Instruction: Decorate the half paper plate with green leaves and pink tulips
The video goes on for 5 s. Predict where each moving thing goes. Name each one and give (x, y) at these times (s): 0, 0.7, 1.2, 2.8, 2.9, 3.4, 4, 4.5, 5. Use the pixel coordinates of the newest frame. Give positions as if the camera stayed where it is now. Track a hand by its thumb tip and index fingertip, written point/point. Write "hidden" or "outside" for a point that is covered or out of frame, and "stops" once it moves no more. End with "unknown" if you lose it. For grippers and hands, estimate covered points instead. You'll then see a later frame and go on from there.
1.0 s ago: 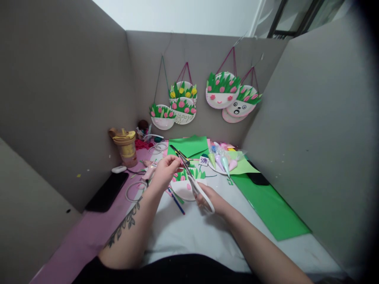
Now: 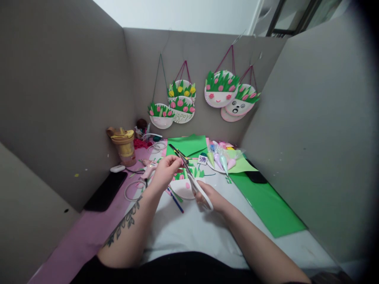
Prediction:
left hand: (183, 159)/(182, 164) (185, 161)/(183, 165) (184, 161)/(182, 164) (184, 163)/(181, 167) (184, 163)/(181, 167) (183, 164)/(180, 167) (182, 166)/(179, 169) (182, 168)/(178, 170) (181, 169)/(178, 171)

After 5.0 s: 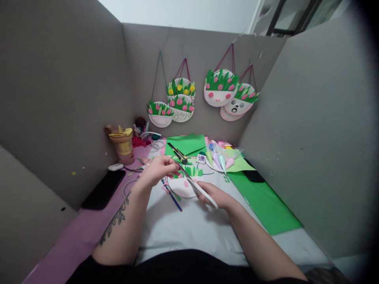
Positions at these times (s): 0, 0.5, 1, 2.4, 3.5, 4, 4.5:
white-handled scissors: (195, 184) (196, 185) (216, 160) (219, 167) stops
small pink paper tulip piece: (178, 167) (177, 168) (178, 165) (197, 178) (191, 181) stops
left hand: (179, 168)/(177, 170) (179, 169)/(177, 171) (182, 166)/(179, 164) (202, 182)/(198, 185) (187, 183)/(192, 184) (190, 185)/(198, 187) (190, 185)/(197, 186)
right hand: (198, 199)/(199, 196) (201, 201)/(201, 197) (213, 169)/(215, 169) (198, 175)/(197, 176) (196, 178)/(195, 180) (196, 178)/(194, 180) (200, 176)/(197, 177)

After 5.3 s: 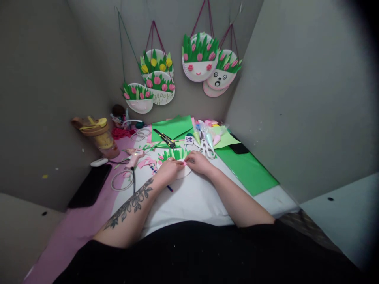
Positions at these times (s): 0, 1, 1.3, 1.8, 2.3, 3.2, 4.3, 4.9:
left hand: (180, 170)/(185, 170) (182, 169)/(183, 168) (180, 170)/(183, 167) (181, 171)/(184, 168) (181, 172)/(185, 169) (185, 163)/(183, 158) (182, 158)/(180, 154) (183, 159)/(180, 156)

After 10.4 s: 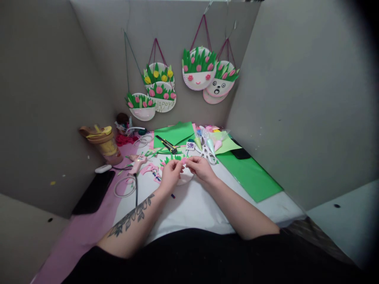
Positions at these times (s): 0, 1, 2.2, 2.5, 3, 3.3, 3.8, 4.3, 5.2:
left hand: (183, 161)/(182, 167) (185, 165)/(186, 168) (188, 167)/(186, 172) (189, 166)/(186, 172) (187, 166)/(185, 172) (186, 164)/(183, 170) stops
right hand: (185, 160)/(186, 165) (189, 160)/(190, 164) (187, 165)/(188, 168) (187, 165)/(188, 168) (186, 165)/(187, 168) stops

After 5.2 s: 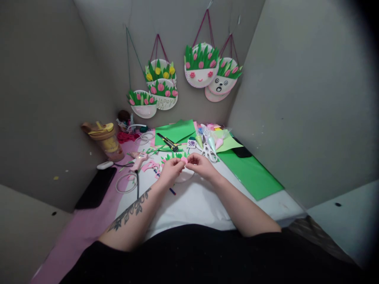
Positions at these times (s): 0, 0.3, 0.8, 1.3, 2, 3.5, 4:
small pink paper tulip piece: (184, 160) (186, 162) (186, 162) (185, 162) (188, 164) stops
left hand: (186, 160)/(182, 168) (188, 162)/(184, 169) (189, 163)/(185, 169) (188, 164)/(184, 169) (191, 163)/(186, 171) (193, 168)/(188, 176) (192, 167)/(187, 173)

